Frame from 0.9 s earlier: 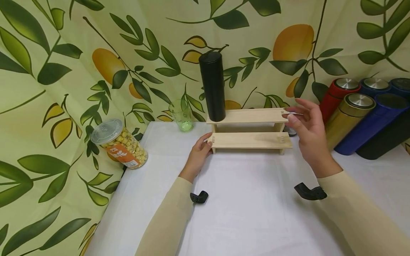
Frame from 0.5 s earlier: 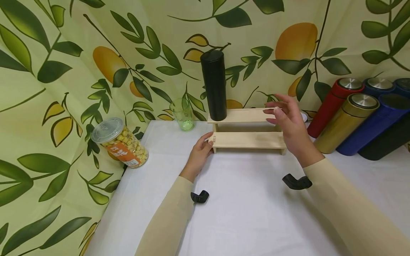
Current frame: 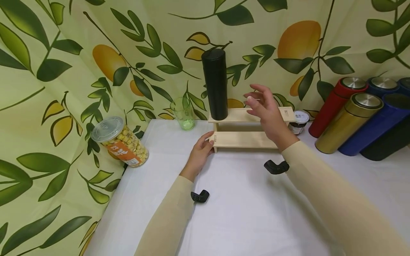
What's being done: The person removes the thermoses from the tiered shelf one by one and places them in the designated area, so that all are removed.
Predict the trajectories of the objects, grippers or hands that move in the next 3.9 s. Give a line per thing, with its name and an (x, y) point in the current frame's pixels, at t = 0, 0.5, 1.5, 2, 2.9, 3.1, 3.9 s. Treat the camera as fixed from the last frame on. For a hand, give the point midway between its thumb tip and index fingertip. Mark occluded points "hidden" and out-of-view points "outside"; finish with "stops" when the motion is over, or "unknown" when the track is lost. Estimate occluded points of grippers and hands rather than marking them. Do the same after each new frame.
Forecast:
black thermos: (216, 84) (216, 84) (216, 83) (219, 85) (237, 101) (244, 108) hidden
right hand: (252, 91) (231, 86) (219, 84) (223, 86) (241, 105) (247, 112) unknown

